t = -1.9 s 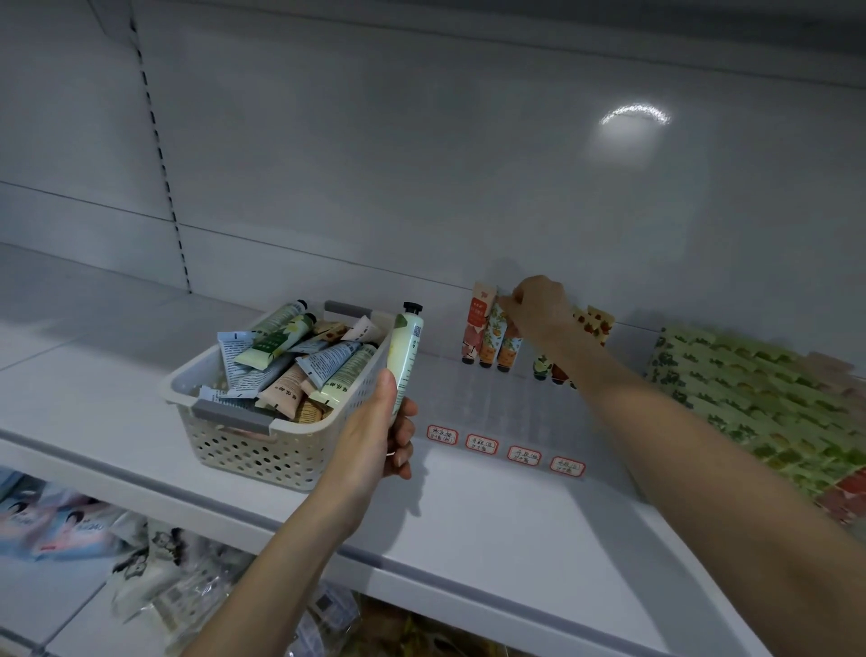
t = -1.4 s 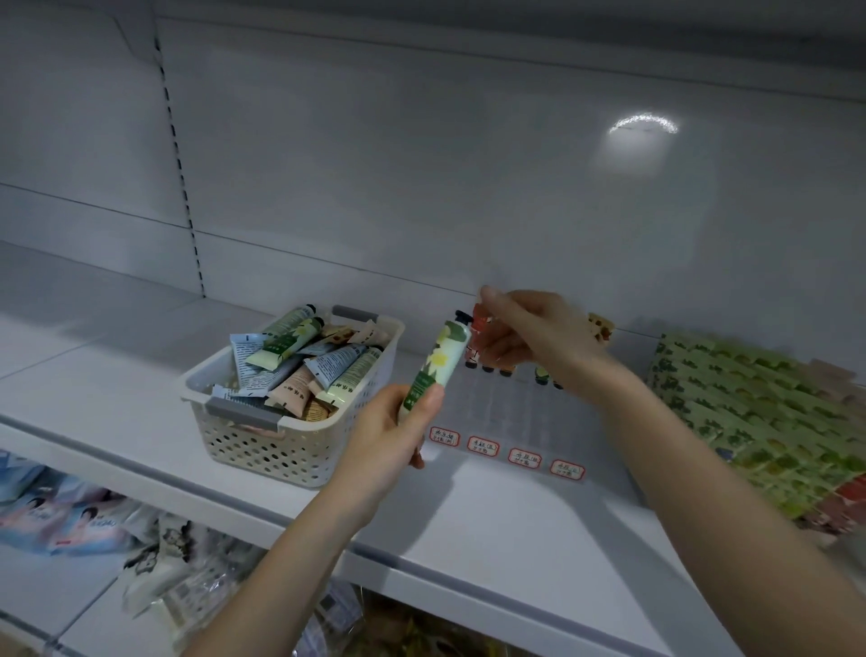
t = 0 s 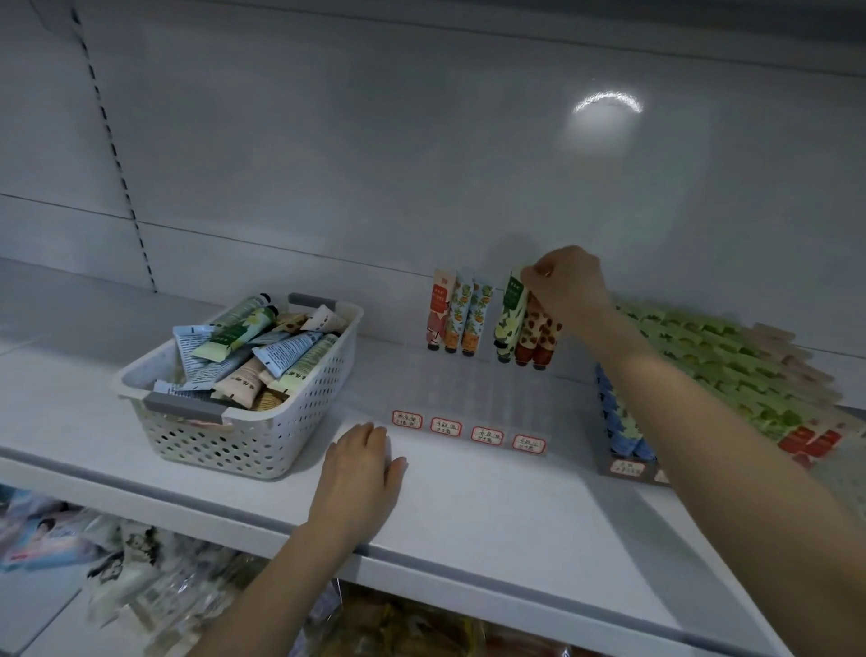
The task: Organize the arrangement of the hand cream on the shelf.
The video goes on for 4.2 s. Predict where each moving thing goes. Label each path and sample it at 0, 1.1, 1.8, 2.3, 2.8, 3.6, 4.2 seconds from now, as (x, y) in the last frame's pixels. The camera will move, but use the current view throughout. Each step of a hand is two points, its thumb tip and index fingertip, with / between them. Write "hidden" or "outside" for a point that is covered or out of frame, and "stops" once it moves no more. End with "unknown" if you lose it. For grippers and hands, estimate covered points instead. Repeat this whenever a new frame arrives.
green floral hand cream tube: (510, 318) (483, 316) (481, 318) (479, 322) (478, 322) (469, 327) (469, 327)
left hand: (404, 449)/(390, 432) (400, 449)/(391, 443) (401, 449)/(390, 455) (400, 448)/(390, 451) (400, 446)/(391, 447) (394, 444)/(391, 443) (293, 315)/(269, 309)
right hand: (538, 270)/(537, 298) (519, 279)/(518, 297) (518, 285)/(514, 305) (503, 289)/(510, 303) (507, 286)/(509, 305) (505, 284)/(505, 288) (343, 315)/(342, 303)

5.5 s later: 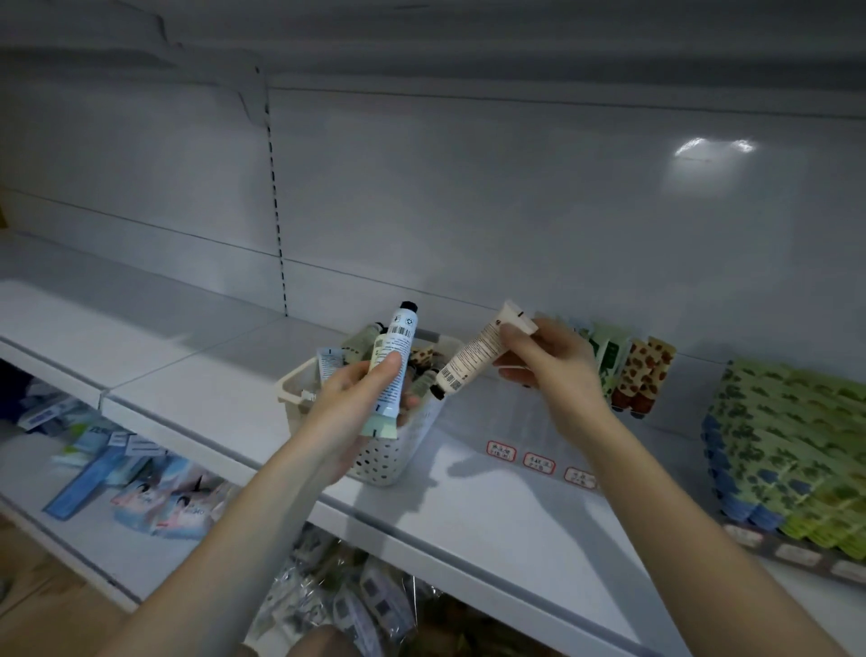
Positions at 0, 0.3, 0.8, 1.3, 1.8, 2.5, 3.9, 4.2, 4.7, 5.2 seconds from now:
pink and red hand cream tube: (480, 351) (490, 391) (509, 430) (554, 367) (533, 352) stops
blue and orange hand cream tube: (394, 360) (443, 405) (473, 421) (445, 404) (435, 367) (440, 368) (487, 388) (508, 420) (497, 419) (505, 414)
green floral hand cream tube: (377, 393) (424, 468) (444, 428) (416, 406) (415, 367) (420, 370) (454, 394) (473, 427) (435, 407) (476, 366)
left hand: (403, 358)/(408, 363) (453, 412)/(468, 405) (494, 447)/(471, 412) (457, 417)/(434, 380) (432, 376)/(434, 353) (444, 375)/(434, 350) (496, 410)/(487, 378) (508, 423)/(512, 414) (477, 426)/(453, 397) (500, 393)/(487, 363)
right hand: (504, 327)/(500, 329) (514, 364)/(512, 355) (525, 379)/(508, 381) (561, 335)/(560, 340) (533, 313)/(535, 322) (537, 307)/(535, 314) (518, 307)/(508, 331) (517, 354)/(510, 364) (539, 387)/(532, 386) (511, 427)/(509, 410)

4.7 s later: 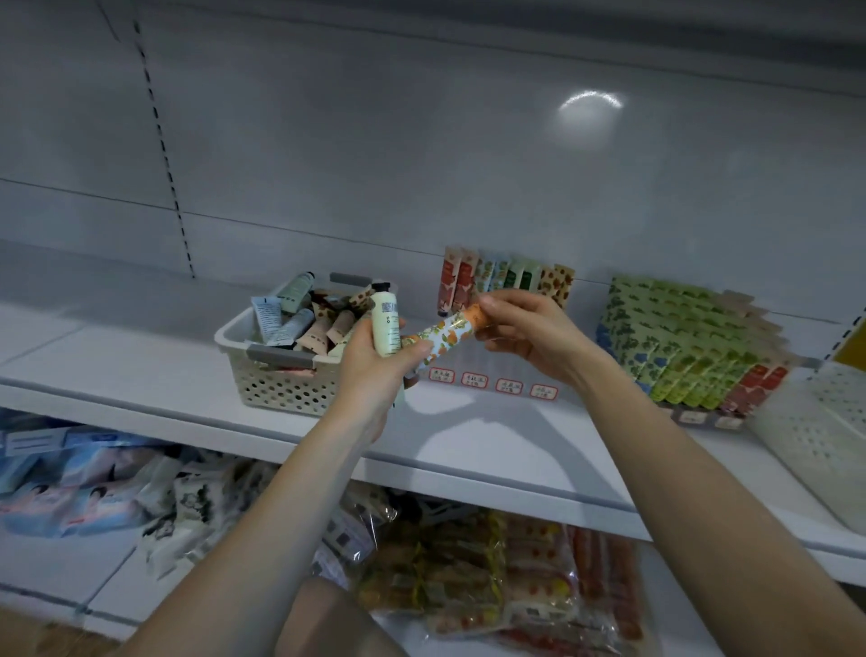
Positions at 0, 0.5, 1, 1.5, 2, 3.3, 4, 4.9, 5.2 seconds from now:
blue and orange hand cream tube: (445, 333) (449, 336) (522, 294) (507, 287) (490, 291) (481, 291) stops
green floral hand cream tube: (387, 333) (412, 292) (413, 289) (432, 280) (416, 296) (423, 300) (449, 338) (511, 358) (542, 303)
left hand: (429, 342)/(404, 321) (442, 318)/(427, 292) (440, 299)/(429, 285) (456, 291)/(444, 283) (438, 303)/(430, 298) (444, 312)/(438, 298) (479, 363)/(457, 325) (478, 352)/(475, 332) (471, 421)/(446, 423)
right hand: (477, 303)/(472, 304) (453, 346)/(450, 333) (507, 300)/(520, 315) (497, 297)/(509, 301) (483, 301)/(494, 309) (476, 311)/(479, 313) (469, 308)/(472, 305) (515, 370)/(513, 362) (535, 311)/(546, 321)

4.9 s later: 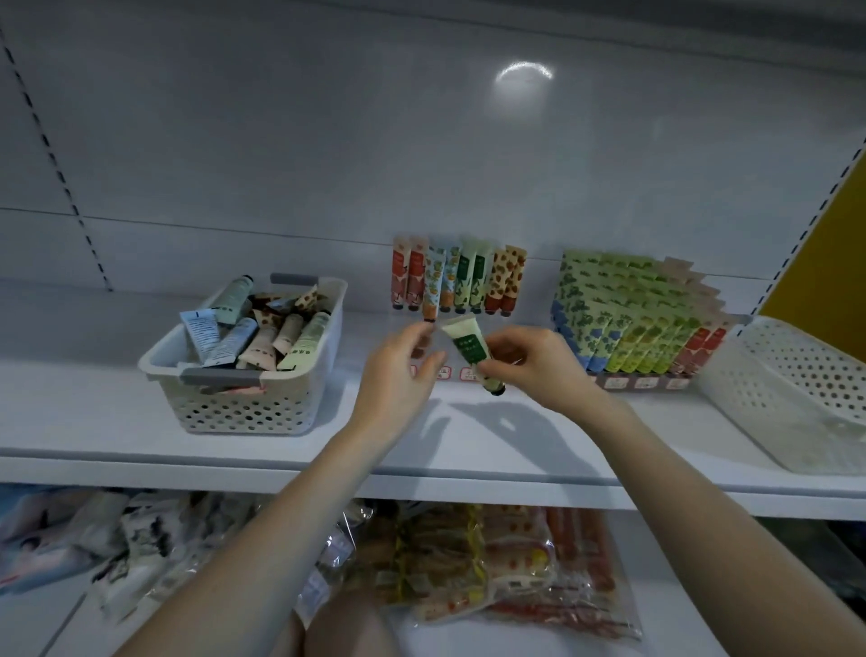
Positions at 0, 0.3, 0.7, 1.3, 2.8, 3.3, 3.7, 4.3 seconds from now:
green floral hand cream tube: (472, 352) (498, 289) (469, 277) stops
left hand: (439, 349)/(433, 327) (438, 417)/(413, 422) (432, 417)/(412, 421) (432, 416)/(412, 420) (432, 415)/(412, 420) (426, 410)/(408, 419) (270, 299)/(260, 296) (299, 280)/(275, 292)
right hand: (478, 363)/(475, 354) (491, 297)/(503, 306) (465, 290)/(472, 304) (465, 292)/(467, 299) (468, 295)/(477, 308) (460, 288)/(463, 293) (357, 275)/(362, 280) (318, 294)/(317, 301)

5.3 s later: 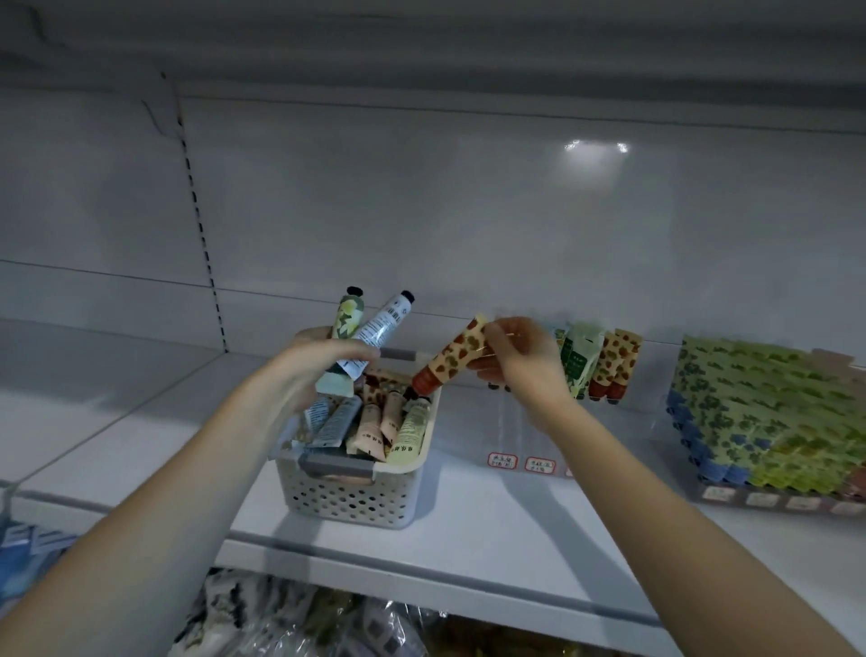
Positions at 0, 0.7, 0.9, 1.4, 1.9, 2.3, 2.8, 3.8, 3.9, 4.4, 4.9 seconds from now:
cream and brown patterned hand cream tube: (451, 358) (545, 435) (573, 455) (660, 394) (611, 367) (610, 369) (610, 370) (618, 359) stops
blue and orange hand cream tube: (377, 332) (509, 433) (524, 451) (536, 447) (527, 442) (525, 450) (528, 447) (557, 504) (568, 521) (591, 416) (557, 362)
green floral hand cream tube: (344, 336) (452, 453) (474, 472) (494, 456) (494, 462) (494, 470) (495, 465) (455, 482) (466, 472) (477, 459) (463, 468)
left hand: (383, 356)/(370, 350) (529, 485)/(498, 437) (547, 494)/(518, 456) (529, 441)/(537, 436) (531, 455)/(528, 439) (528, 462)/(527, 445) (531, 460)/(531, 438) (514, 491)/(493, 483) (522, 486)/(500, 484) (518, 467)/(509, 470) (493, 471)/(484, 478)
right hand: (488, 323)/(486, 329) (569, 384)/(558, 404) (591, 433)/(585, 436) (665, 378)/(677, 401) (616, 357)/(626, 373) (615, 362)/(624, 376) (619, 363)/(627, 364) (610, 515)/(601, 488) (596, 548)/(579, 517) (584, 427)/(597, 438) (559, 368)/(566, 366)

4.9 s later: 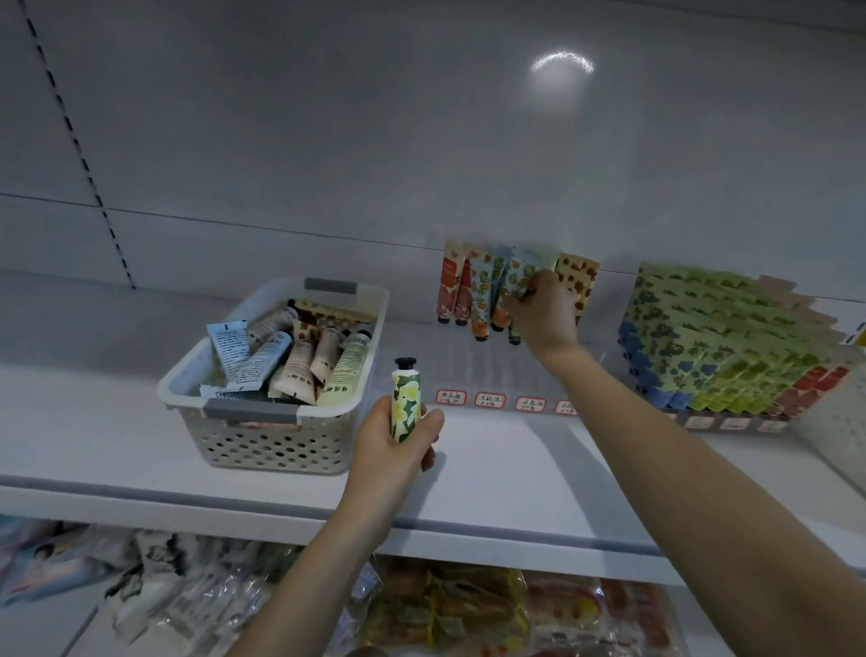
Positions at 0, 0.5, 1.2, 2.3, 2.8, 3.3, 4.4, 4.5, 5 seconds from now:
blue and orange hand cream tube: (511, 291) (504, 298) (504, 295) (509, 303) (509, 302) (509, 303) (546, 304) (546, 304) hidden
green floral hand cream tube: (406, 406) (404, 414) (404, 416) (409, 417) (406, 418) (410, 416) (548, 413) (553, 412) (586, 320)
left hand: (438, 408)/(428, 417) (436, 415)/(425, 425) (435, 417)/(425, 428) (438, 419)/(430, 429) (438, 420)/(428, 431) (441, 423)/(432, 427) (548, 397)/(560, 387) (555, 396)/(566, 383) (527, 273)/(530, 274)
right hand: (513, 299)/(520, 296) (512, 299)/(518, 313) (513, 296)/(524, 307) (513, 258)/(518, 275) (508, 258)/(514, 270) (513, 251)/(514, 255) (554, 435)/(541, 413) (556, 432)/(544, 417) (583, 332)/(589, 336)

